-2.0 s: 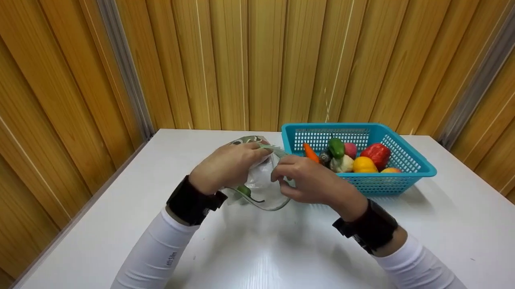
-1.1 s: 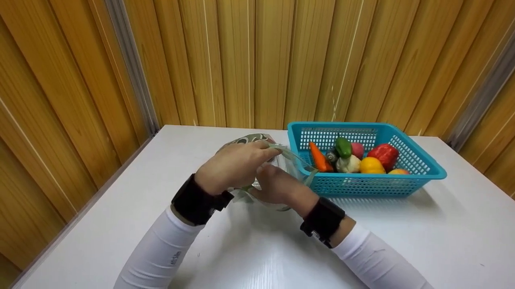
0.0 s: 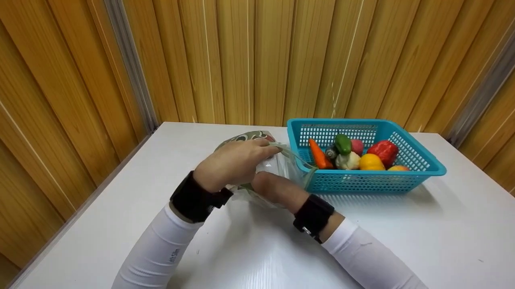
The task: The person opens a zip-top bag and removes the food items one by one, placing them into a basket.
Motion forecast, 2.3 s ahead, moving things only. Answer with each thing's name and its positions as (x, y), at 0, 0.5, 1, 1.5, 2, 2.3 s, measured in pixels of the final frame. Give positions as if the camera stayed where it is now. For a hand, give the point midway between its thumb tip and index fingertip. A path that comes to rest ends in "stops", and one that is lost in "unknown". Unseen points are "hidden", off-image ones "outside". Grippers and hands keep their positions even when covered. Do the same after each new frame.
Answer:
long green chili pepper: hidden hidden hidden (253, 181) (261, 180) (270, 177)
right hand: (248, 175) (260, 180) (262, 159) (256, 158) (277, 167) (291, 165)

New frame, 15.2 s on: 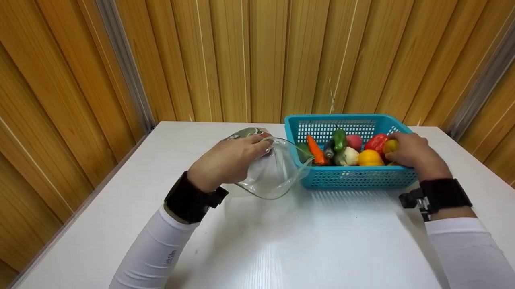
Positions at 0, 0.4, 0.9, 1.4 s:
right hand: (392, 149) (389, 145) (368, 130) (349, 136)

